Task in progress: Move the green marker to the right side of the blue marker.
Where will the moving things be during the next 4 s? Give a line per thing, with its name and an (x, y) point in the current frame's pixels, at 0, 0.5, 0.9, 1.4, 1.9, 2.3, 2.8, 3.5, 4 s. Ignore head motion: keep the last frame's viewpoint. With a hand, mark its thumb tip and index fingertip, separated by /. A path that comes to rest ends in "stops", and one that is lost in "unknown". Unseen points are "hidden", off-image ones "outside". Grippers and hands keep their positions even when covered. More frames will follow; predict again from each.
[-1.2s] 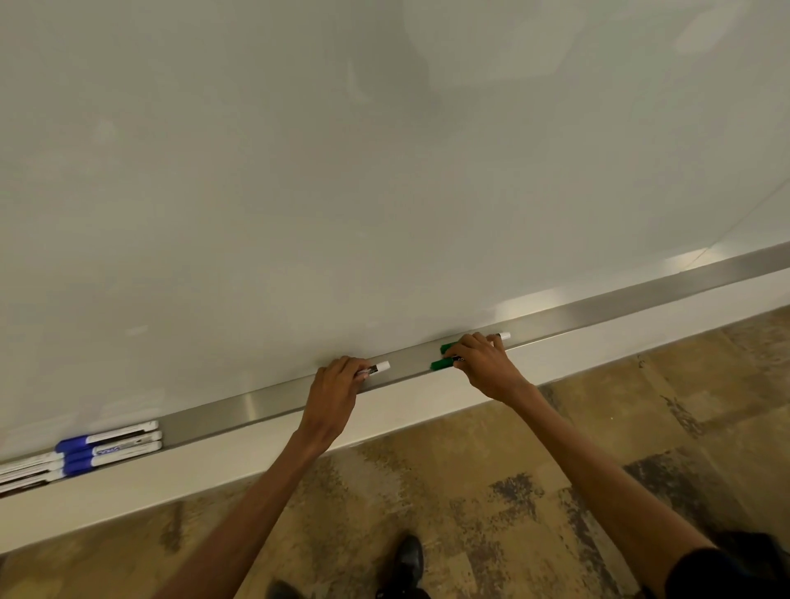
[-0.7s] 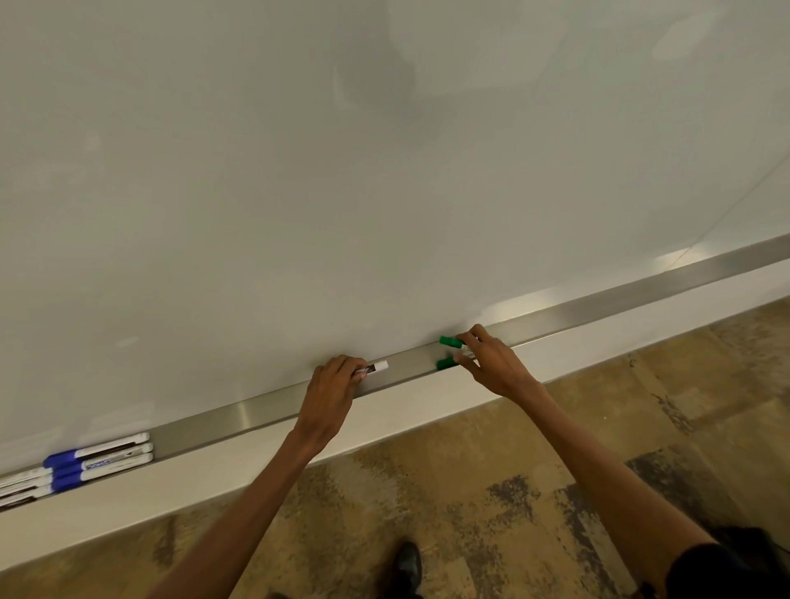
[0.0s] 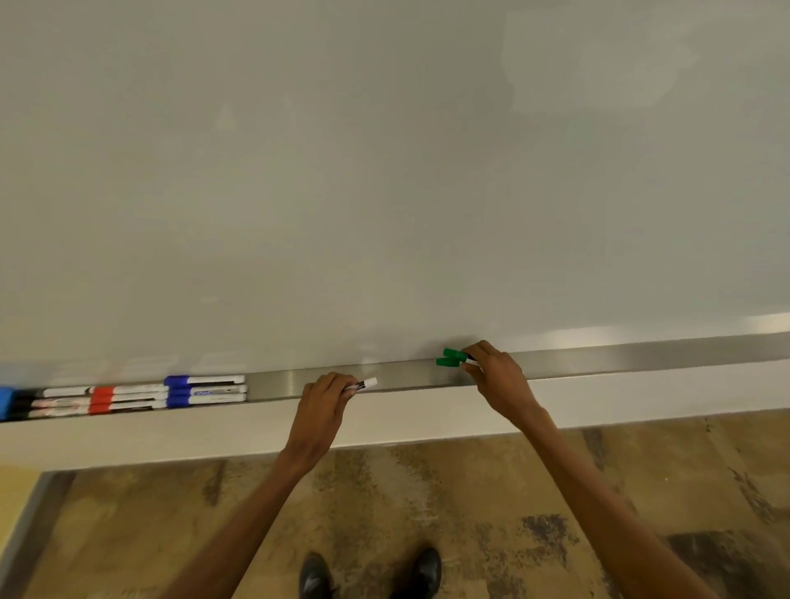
green-capped white marker: (343, 389) (220, 431) (174, 453) (173, 444) (253, 386) (282, 385) stops
green-capped white marker: (469, 363) (341, 375) (309, 382) (304, 391) stops
green-capped white marker: (475, 359) (328, 373) (289, 381) (283, 390) (339, 413) (377, 445) (373, 434) (288, 371) (278, 379)
left hand: (351, 389)/(357, 386) (219, 433)/(227, 428) (170, 455)/(182, 446) (167, 444)/(179, 438) (248, 386)/(259, 382) (283, 382)/(293, 378) (276, 389)/(288, 375) (186, 405)/(189, 387) (166, 425)/(165, 402)
right hand: (466, 364)/(463, 355) (316, 377)/(316, 368) (276, 385)/(278, 377) (267, 394)/(268, 387) (330, 411)/(329, 394) (376, 447)/(371, 429) (370, 436)/(367, 417) (290, 379)/(277, 366) (282, 395)/(271, 377)

